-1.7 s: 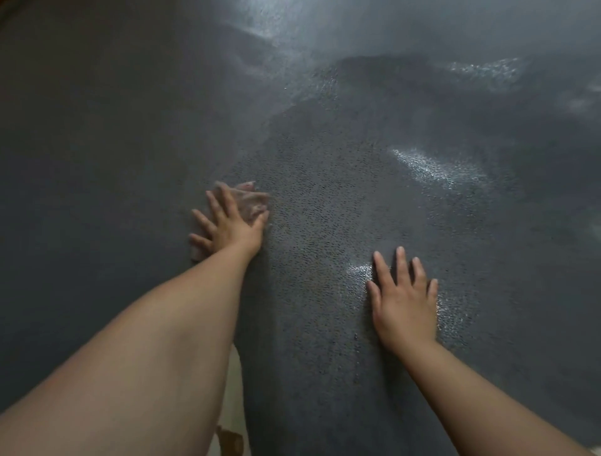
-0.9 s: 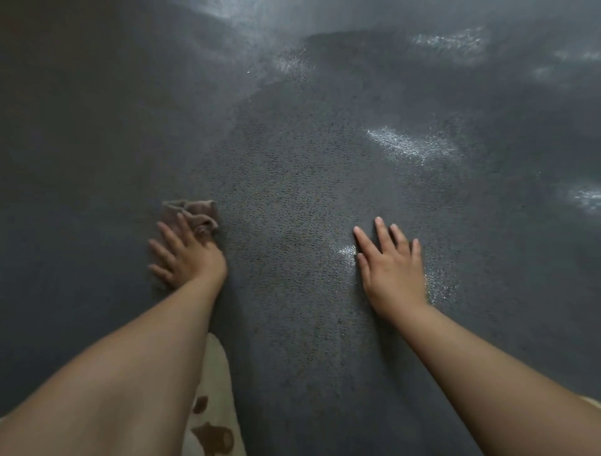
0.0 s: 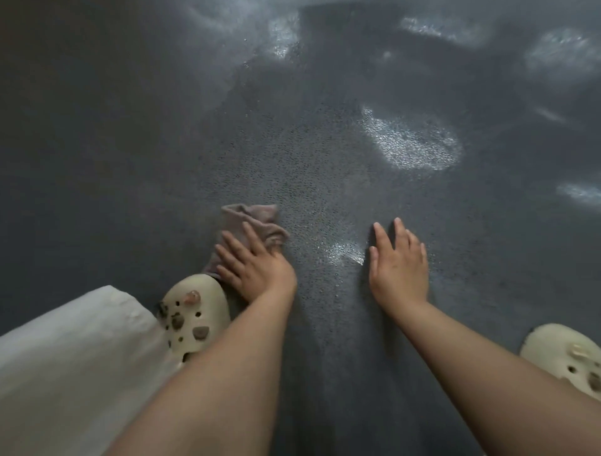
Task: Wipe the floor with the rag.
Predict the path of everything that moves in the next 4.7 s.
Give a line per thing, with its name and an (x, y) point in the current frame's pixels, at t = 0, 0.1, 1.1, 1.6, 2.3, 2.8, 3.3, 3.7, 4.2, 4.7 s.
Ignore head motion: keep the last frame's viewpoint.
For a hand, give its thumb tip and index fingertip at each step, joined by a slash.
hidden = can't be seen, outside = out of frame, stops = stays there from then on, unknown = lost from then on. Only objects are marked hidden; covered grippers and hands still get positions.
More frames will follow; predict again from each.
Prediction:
brownish-pink rag: (247, 235) (313, 254) (367, 291) (364, 280) (340, 201) (414, 253) (513, 278) (400, 314) (570, 322) (539, 310)
left hand: (272, 244)/(243, 223) (340, 275)/(322, 248) (376, 311)/(372, 274) (307, 308)/(304, 230) (307, 308)/(304, 229) (306, 310)/(304, 230) (308, 315)/(305, 231) (339, 281)/(359, 238) (436, 359)/(465, 301) (452, 375)/(472, 302)
right hand: (372, 247)/(379, 223) (379, 251)/(385, 228) (392, 277)/(389, 264) (356, 307)/(341, 279) (321, 215)/(318, 186) (390, 250)/(400, 229) (491, 281)/(507, 258) (383, 337)/(376, 314) (542, 319)/(567, 297) (520, 321)/(524, 288)

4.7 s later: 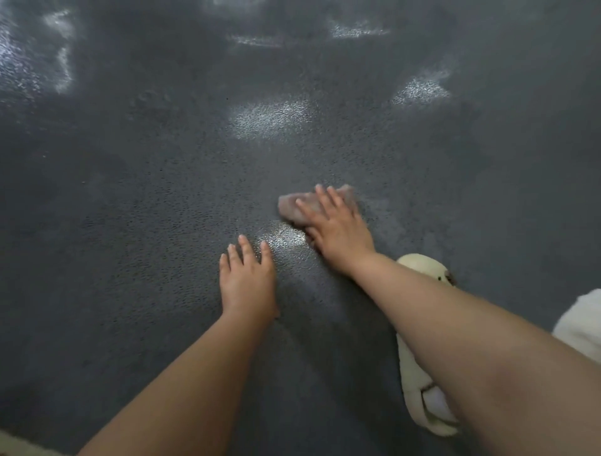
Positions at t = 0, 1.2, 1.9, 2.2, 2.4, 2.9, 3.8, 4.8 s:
brownish-pink rag: (316, 209) (335, 301) (312, 240) (315, 223) (363, 213) (423, 264) (443, 114) (485, 128)
left hand: (276, 304)/(260, 233) (323, 430)/(314, 292) (298, 292)/(284, 233) (311, 284)/(294, 228) (327, 291)/(314, 229) (362, 264)/(365, 205) (380, 249)/(383, 169) (381, 247)/(384, 166)
right hand: (307, 226)/(299, 197) (338, 340)/(328, 301) (317, 249)/(319, 209) (305, 250)/(296, 215) (357, 236)/(352, 202) (400, 271)/(402, 278) (422, 105)/(441, 89) (463, 120)/(481, 109)

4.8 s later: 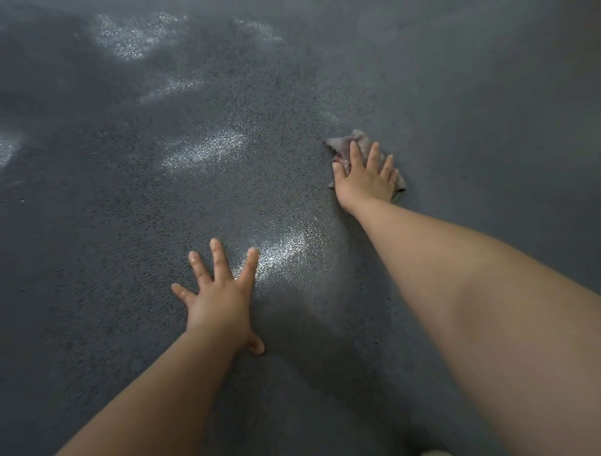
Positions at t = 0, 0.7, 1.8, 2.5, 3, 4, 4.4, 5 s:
brownish-pink rag: (363, 164) (356, 362) (269, 332) (131, 338) (404, 351) (259, 390) outside outside
left hand: (266, 344)/(251, 239) (238, 429)/(218, 339) outside/(202, 378) outside/(201, 386) outside/(203, 384) outside outside outside
right hand: (337, 161)/(355, 143) (315, 361)/(342, 333) (252, 366)/(254, 322) (112, 372)/(98, 332) (384, 349)/(405, 326) (213, 394)/(238, 350) outside outside

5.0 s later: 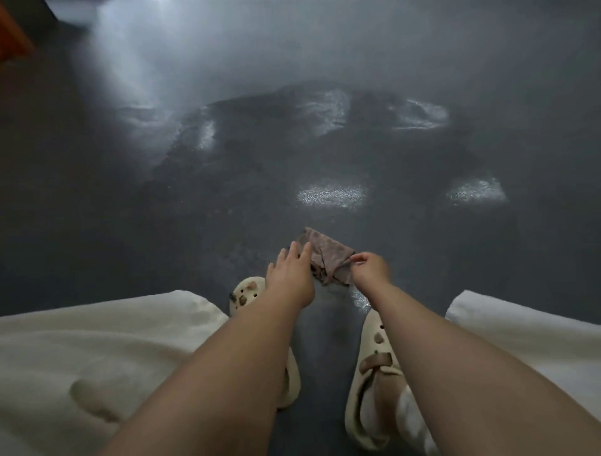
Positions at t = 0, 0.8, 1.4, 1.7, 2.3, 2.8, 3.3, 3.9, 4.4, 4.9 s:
brownish-pink rag: (330, 257) (317, 247) (333, 238) (265, 216) (307, 236) (259, 266) (298, 250) (293, 267) (359, 265) (241, 288)
left hand: (299, 279)/(305, 235) (322, 263)/(322, 232) (345, 251)/(350, 232) (279, 225)/(271, 206) (305, 259)/(322, 239) (262, 292)/(270, 266) (237, 304)/(236, 266) (222, 317)/(217, 267) (230, 325)/(223, 271) (214, 324)/(196, 277)
right hand: (355, 265)/(347, 261) (340, 249)/(342, 256) (359, 246)/(365, 241) (360, 246)/(367, 235) (356, 237)/(362, 235) (274, 270)/(280, 267) (305, 240)/(306, 240) (275, 276)/(291, 254) (343, 261)/(366, 257) (217, 319)/(225, 299)

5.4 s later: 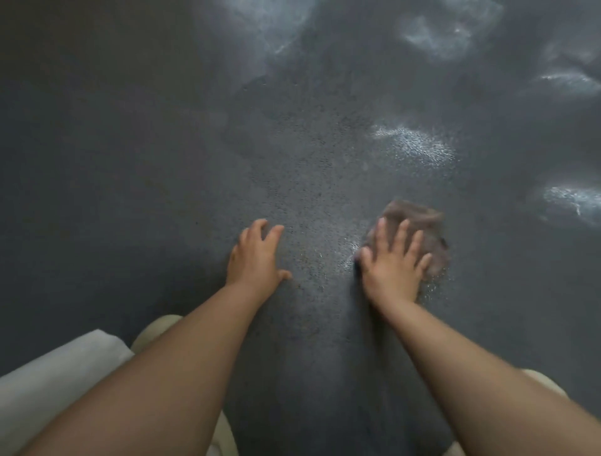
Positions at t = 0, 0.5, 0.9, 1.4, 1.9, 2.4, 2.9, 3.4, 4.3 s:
brownish-pink rag: (409, 239) (389, 186) (306, 194) (333, 106) (239, 124) (289, 94) (306, 61) (259, 52) (267, 185)
left hand: (291, 269)/(279, 220) (276, 274)/(252, 198) (275, 272)/(252, 199) (275, 269)/(252, 197) (274, 270)/(253, 199) (274, 267)/(252, 198) (238, 205)/(213, 149) (236, 203)/(214, 147) (218, 252)/(180, 200)
right hand: (362, 248)/(381, 220) (358, 197)/(371, 169) (278, 227)/(277, 202) (305, 111)/(317, 87) (216, 149)/(207, 121) (260, 115)/(265, 89) (285, 71)/(293, 48) (232, 66)/(235, 43) (244, 207)/(252, 182)

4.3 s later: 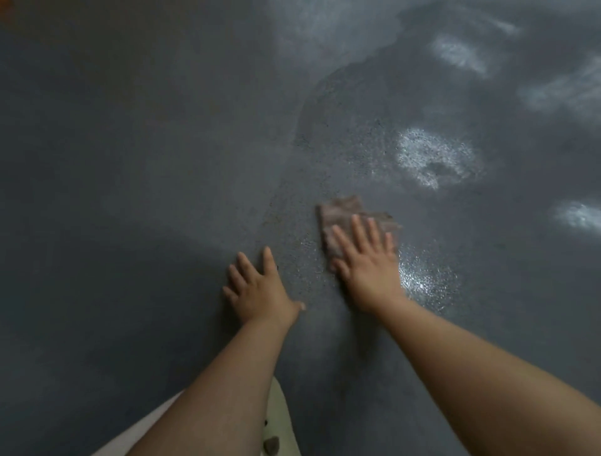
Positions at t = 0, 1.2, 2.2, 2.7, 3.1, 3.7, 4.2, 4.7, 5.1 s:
brownish-pink rag: (355, 233) (493, 317) (519, 336) (355, 334) (343, 229) (260, 314) (236, 313) (408, 317) (367, 326)
left hand: (298, 301)/(261, 242) (322, 338)/(324, 281) (332, 354)/(319, 289) (323, 361)/(304, 299) (302, 365)/(281, 299) (293, 368)/(216, 344) (267, 398)/(212, 388) (328, 415)/(283, 349) (334, 426)/(293, 353)
right hand: (333, 258)/(333, 225) (454, 322)/(479, 299) (469, 325)/(501, 311) (337, 379)/(337, 343) (316, 249)/(323, 216) (275, 355)/(258, 326) (226, 358)/(212, 325) (385, 346)/(392, 309) (331, 354)/(338, 315)

